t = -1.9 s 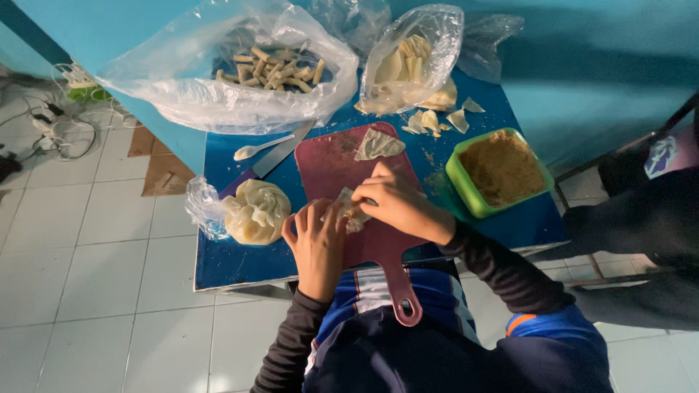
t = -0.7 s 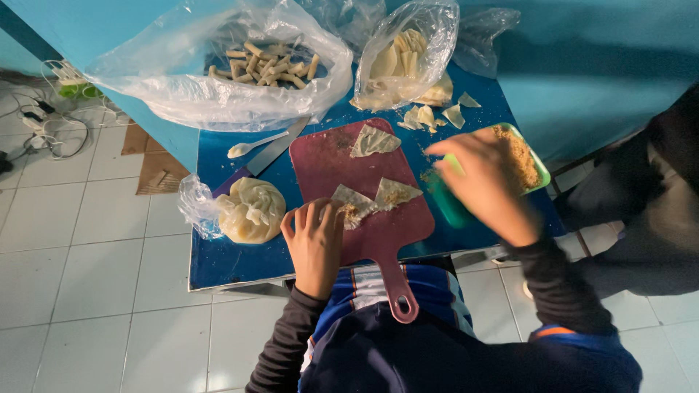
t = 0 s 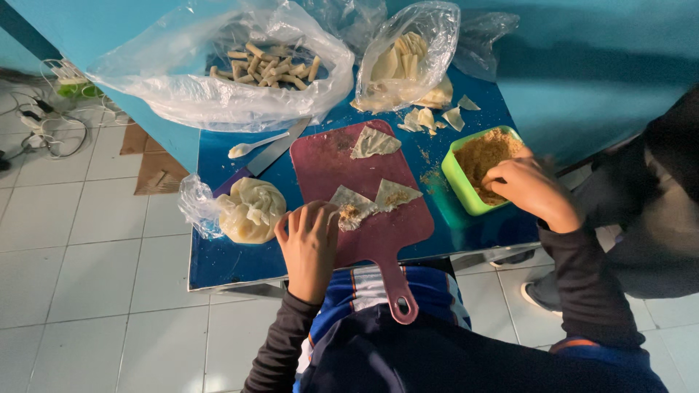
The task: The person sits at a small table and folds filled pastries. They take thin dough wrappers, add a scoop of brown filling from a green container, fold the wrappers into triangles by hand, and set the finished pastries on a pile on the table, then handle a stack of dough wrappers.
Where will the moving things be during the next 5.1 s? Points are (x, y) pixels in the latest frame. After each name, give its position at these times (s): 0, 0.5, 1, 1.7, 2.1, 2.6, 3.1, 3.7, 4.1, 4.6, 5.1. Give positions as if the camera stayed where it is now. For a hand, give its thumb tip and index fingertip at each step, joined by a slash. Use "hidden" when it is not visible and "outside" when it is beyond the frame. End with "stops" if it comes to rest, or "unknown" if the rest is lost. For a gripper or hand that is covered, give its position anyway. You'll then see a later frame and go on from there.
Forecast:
left hand: (335, 222)/(334, 208) (335, 223)/(334, 211) (338, 224)/(335, 209) (344, 226)/(340, 214) (332, 221)/(323, 204) (331, 218)/(324, 213) (349, 210)/(342, 203) (344, 217)/(340, 202) (343, 218)/(339, 201) (343, 219)/(337, 203) (338, 231)/(342, 217)
right hand: (491, 185)/(487, 184) (487, 186)/(486, 185) (442, 138)/(447, 135) (374, 143)/(377, 144) (381, 133)/(386, 138) (378, 188)/(383, 190) (365, 203)/(372, 195) (358, 210)/(351, 202) (362, 219)/(355, 211) (363, 217)/(352, 211) (359, 223)/(356, 213)

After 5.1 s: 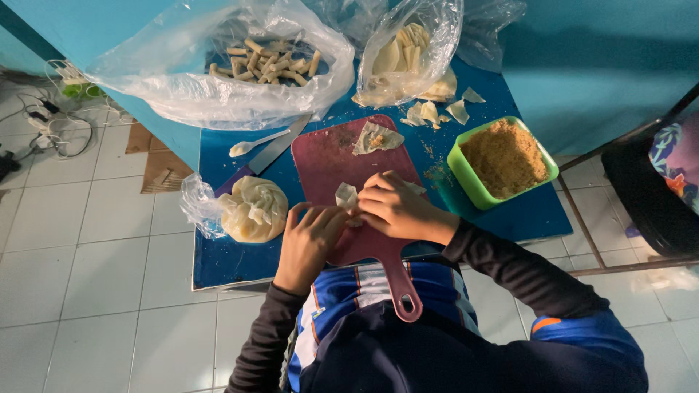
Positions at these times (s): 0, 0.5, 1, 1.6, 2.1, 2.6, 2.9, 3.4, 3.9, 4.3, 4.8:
filled dough wrapper: (348, 203) (346, 196) (346, 195) (345, 191) (345, 193) (343, 189) (344, 189) (334, 182) hidden hidden hidden
filled dough wrapper: (416, 189) (416, 189) (416, 189) (416, 189) (416, 189) (416, 189) (416, 189) (416, 189) (416, 189) (396, 192) (399, 190)
left hand: (342, 228)/(345, 214) (343, 211)/(340, 205) (344, 215)/(343, 207) (340, 205)/(340, 198) (340, 215)/(341, 196) (336, 206)/(340, 185) (334, 207)/(337, 183) (321, 192)/(319, 167) (332, 210)/(338, 183) (385, 210)/(366, 202) (377, 201)/(367, 200)
right hand: (362, 219)/(359, 209) (356, 207)/(355, 200) (363, 215)/(357, 206) (362, 203)/(353, 193) (360, 208)/(355, 198) (356, 196)/(350, 188) (361, 207)/(346, 185) (351, 188)/(339, 166) (333, 82)/(329, 35) (420, 188)/(420, 184) (412, 196)/(419, 188)

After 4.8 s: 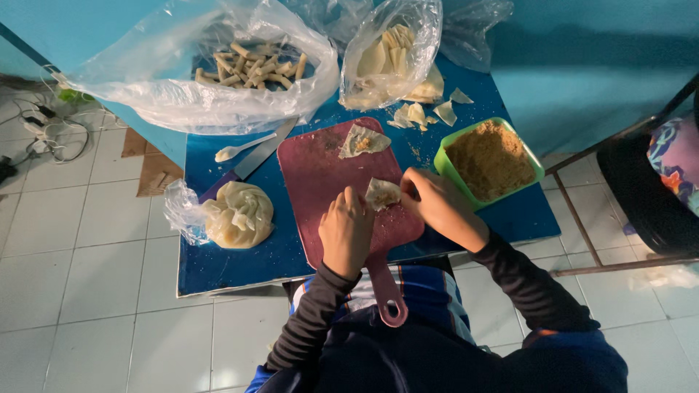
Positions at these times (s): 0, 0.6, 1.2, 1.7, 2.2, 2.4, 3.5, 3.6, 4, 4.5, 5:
left hand: (367, 204)/(357, 203) (366, 207)/(351, 205) (371, 206)/(357, 201) (372, 197)/(362, 187) (371, 199)/(367, 184) (372, 204)/(369, 195) (379, 213)/(375, 200) (383, 212)/(374, 200) (380, 204)/(373, 197) (376, 208)/(373, 200) (377, 217)/(372, 206)
right hand: (401, 199)/(409, 190) (390, 199)/(389, 187) (388, 205)/(385, 196) (391, 205)/(385, 198) (390, 203)/(388, 192) (391, 203)/(385, 197) (390, 209)/(388, 198) (390, 213)/(388, 197) (388, 200)/(385, 192) (388, 210)/(382, 199) (387, 212)/(384, 201)

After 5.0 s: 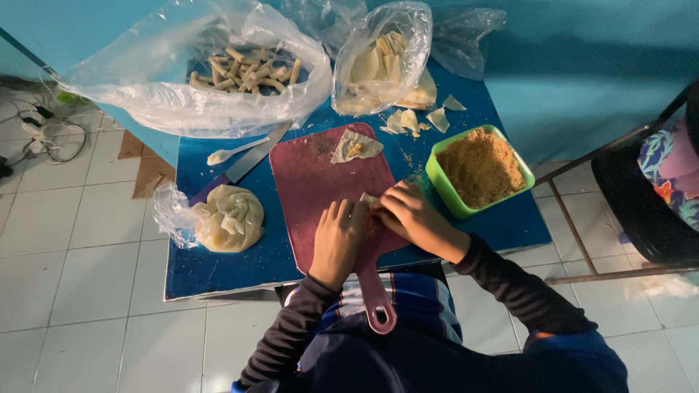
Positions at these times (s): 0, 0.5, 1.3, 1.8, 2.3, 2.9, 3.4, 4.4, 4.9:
filled dough wrapper: (370, 202) (368, 210) (369, 209) (367, 203) (365, 197) (374, 168) hidden hidden hidden
left hand: (370, 222)/(365, 212) (364, 218)/(362, 212) (359, 220)/(362, 204) (357, 216)/(356, 189) (311, 203)/(304, 168) (353, 163)/(352, 155) (347, 159)/(349, 151) (346, 157)/(331, 147) (353, 151)/(340, 140)
right hand: (380, 217)/(377, 206) (377, 219)/(377, 210) (384, 210)/(375, 200) (390, 217)/(368, 192) (377, 205)/(366, 189) (375, 173)/(389, 167) (386, 137)/(385, 134) (378, 143)/(385, 139) (370, 146)/(375, 140)

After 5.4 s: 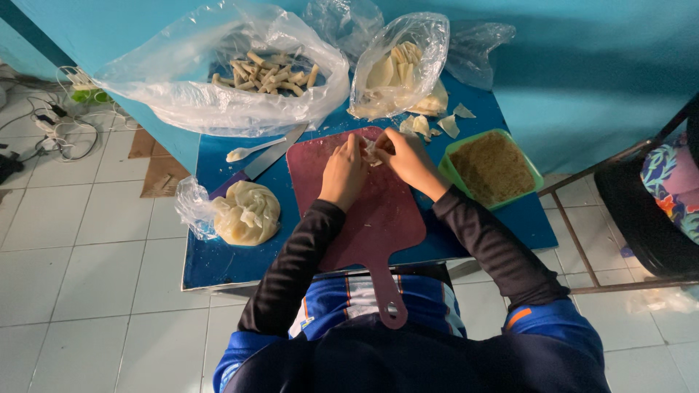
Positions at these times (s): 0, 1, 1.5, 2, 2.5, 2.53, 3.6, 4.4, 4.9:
filled dough wrapper: (370, 152) (367, 146) (366, 142) (369, 144) (368, 143) (368, 143) (359, 134) (362, 137) (267, 33)
left hand: (362, 158)/(360, 145) (360, 154)/(358, 146) (361, 149)/(357, 142) (363, 147)/(362, 142) (358, 146)/(360, 142) (358, 146)/(360, 140) (352, 140)/(357, 132) (323, 196)/(323, 152) (348, 179)/(353, 153)
right hand: (377, 151)/(380, 145) (372, 151)/(371, 148) (365, 146)/(371, 143) (373, 150)/(369, 141) (375, 145)/(366, 135) (376, 146)/(367, 134) (377, 143)/(364, 133) (364, 137)/(370, 137) (402, 62)/(398, 67)

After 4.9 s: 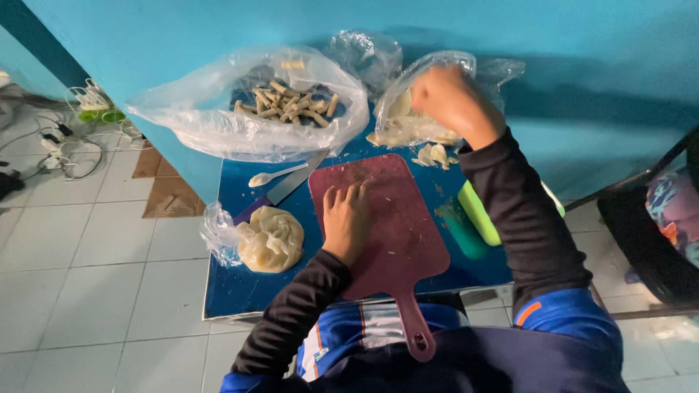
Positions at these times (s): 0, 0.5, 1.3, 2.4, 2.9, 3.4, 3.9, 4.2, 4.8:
stack of dough wrappers: hidden hidden hidden hidden hidden hidden hidden (435, 80) (366, 164)
clear plastic bag of wrappers: (415, 103) (432, 90) (435, 101) (417, 106) (418, 105) (423, 106) (443, 97) (448, 89) (444, 87)
left hand: (363, 204)/(368, 178) (385, 216)/(384, 188) (377, 210)/(386, 193) (375, 213)/(381, 196) (380, 212)/(384, 198) (382, 213)/(386, 200) (382, 208)/(387, 200) (378, 199)/(379, 192) (359, 176)/(379, 173)
right hand: (418, 93)/(414, 97) (409, 86)/(411, 76) (397, 94)/(403, 84) (372, 110)/(380, 87) (378, 120)/(381, 85) (377, 107)/(381, 80) (402, 93)/(396, 93) (438, 65)/(433, 48) (385, 176)/(379, 167)

